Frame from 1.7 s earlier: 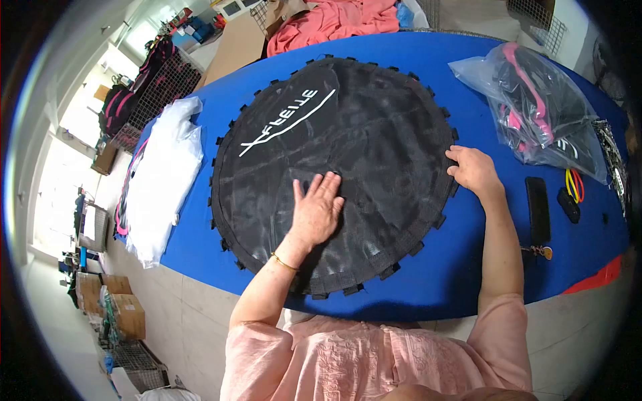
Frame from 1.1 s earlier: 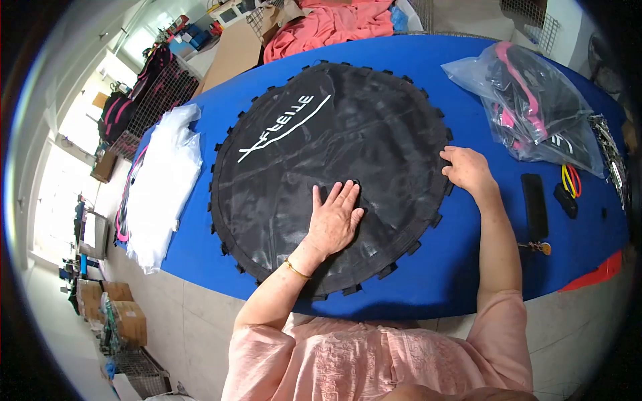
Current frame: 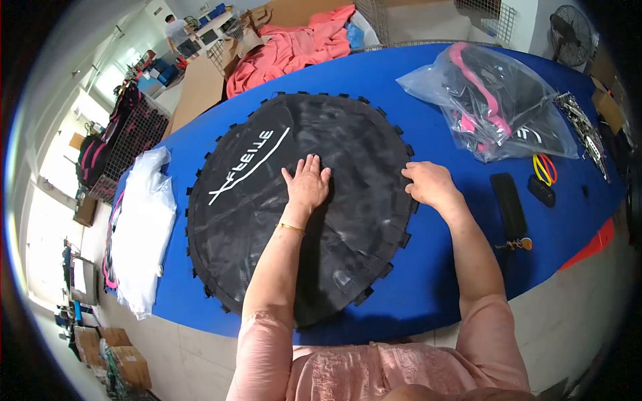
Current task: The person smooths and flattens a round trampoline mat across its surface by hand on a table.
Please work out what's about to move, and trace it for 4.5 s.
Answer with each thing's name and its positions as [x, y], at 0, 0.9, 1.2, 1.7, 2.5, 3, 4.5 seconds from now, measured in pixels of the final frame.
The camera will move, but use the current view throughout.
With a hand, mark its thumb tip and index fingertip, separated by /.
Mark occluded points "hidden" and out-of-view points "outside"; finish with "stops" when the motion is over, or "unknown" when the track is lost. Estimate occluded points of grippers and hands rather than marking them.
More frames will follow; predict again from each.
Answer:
round black trampoline mat: [300, 204] [302, 207] [303, 207] [302, 210] [299, 216] [296, 218] [289, 223]
left hand: [327, 170]/[315, 156] [371, 232]/[388, 206] [370, 227]/[387, 201] [371, 231]/[389, 208] [329, 293]/[349, 265] [298, 267]/[310, 240] [246, 308]/[254, 280]

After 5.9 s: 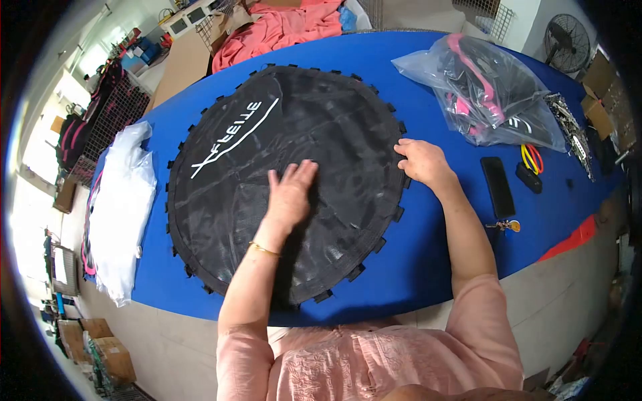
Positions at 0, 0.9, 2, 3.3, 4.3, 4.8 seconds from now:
left hand: [299, 193]/[312, 164] [320, 260]/[348, 232] [303, 251]/[323, 220] [276, 190]/[286, 159] [352, 149]/[363, 126] [301, 132]/[309, 109]
right hand: [402, 165]/[398, 149] [403, 165]/[399, 154] [399, 179]/[404, 174] [379, 156]/[375, 144] unknown

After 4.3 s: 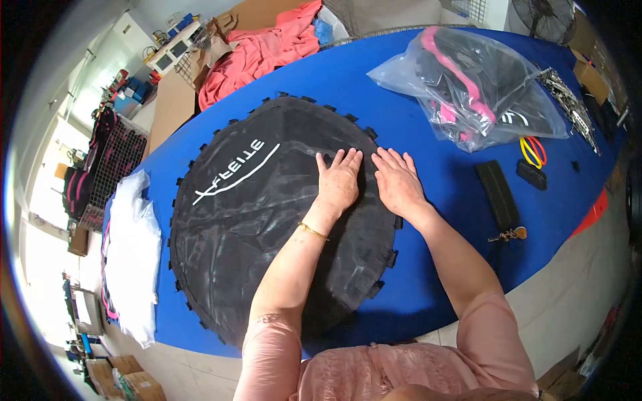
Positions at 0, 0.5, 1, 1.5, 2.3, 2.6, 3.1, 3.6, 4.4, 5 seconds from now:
left hand: [349, 175]/[357, 152] [297, 166]/[302, 143] [283, 174]/[289, 149] [338, 177]/[351, 150] [336, 221]/[361, 191] [335, 276]/[366, 247] [335, 284]/[367, 251] [337, 280]/[364, 250] [337, 274]/[364, 244] [328, 280]/[354, 251]

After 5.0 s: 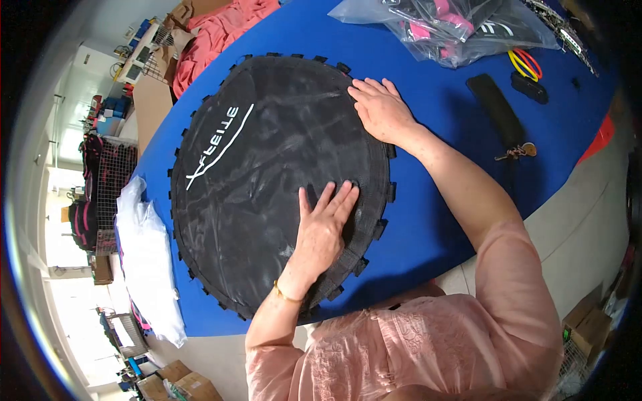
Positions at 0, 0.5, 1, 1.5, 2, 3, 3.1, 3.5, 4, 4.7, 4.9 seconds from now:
round black trampoline mat: [280, 180] [278, 179] [277, 179] [271, 188] [264, 188] [267, 187] [267, 187] [269, 186] hidden hidden hidden
black smartphone: [496, 110] [496, 110] [496, 110] [496, 110] [492, 107] [484, 118] stops
left hand: [334, 225]/[354, 188] [282, 179]/[290, 143] [354, 164]/[344, 134] stops

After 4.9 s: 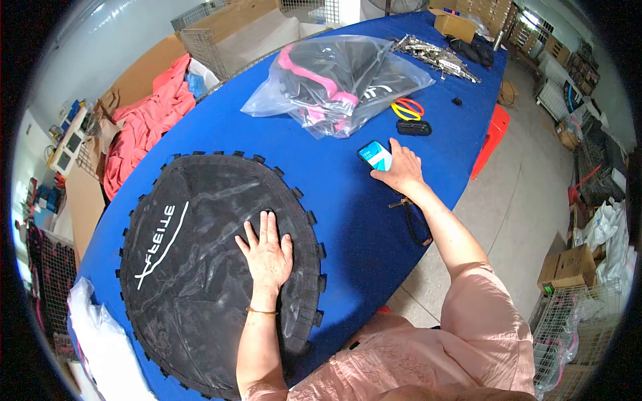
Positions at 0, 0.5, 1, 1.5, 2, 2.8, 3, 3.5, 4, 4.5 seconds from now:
round black trampoline mat: hidden [218, 274] [213, 286] [209, 295] [209, 294] [209, 292] [209, 294] [206, 294] [205, 291] [205, 288]
right hand: [375, 174]/[395, 139] [351, 172]/[356, 161] outside unknown

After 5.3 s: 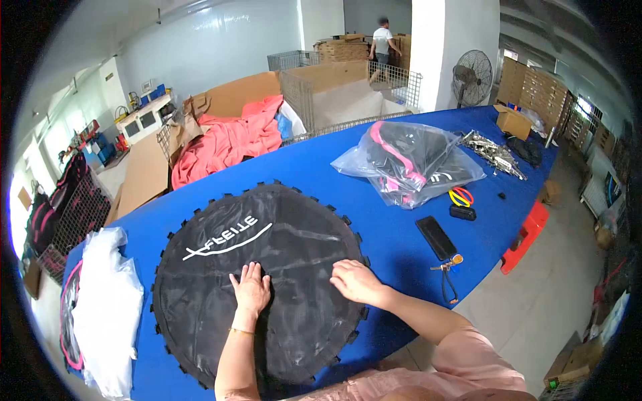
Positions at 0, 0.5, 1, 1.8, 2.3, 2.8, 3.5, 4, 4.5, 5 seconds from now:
round black trampoline mat: [259, 285] [273, 275] [267, 280] [261, 282] [258, 284] [268, 283] [280, 274] [286, 273] [292, 265] [292, 265]
left hand: [267, 277]/[257, 264] [312, 255]/[310, 241] [293, 238]/[289, 227] [295, 241]/[289, 228] [288, 242]/[278, 230] [284, 250]/[273, 237] [289, 215]/[279, 205] [325, 241]/[321, 228] [341, 252]/[338, 236] [336, 247]/[332, 232]
right hand: [333, 280]/[337, 277] [317, 285]/[319, 282] [318, 286]/[318, 282] [321, 285]/[320, 282] [321, 284]/[319, 281] [322, 284]/[321, 281] [321, 285]/[321, 282] [319, 288]/[321, 285] [320, 291]/[325, 291] [320, 290]/[325, 289]

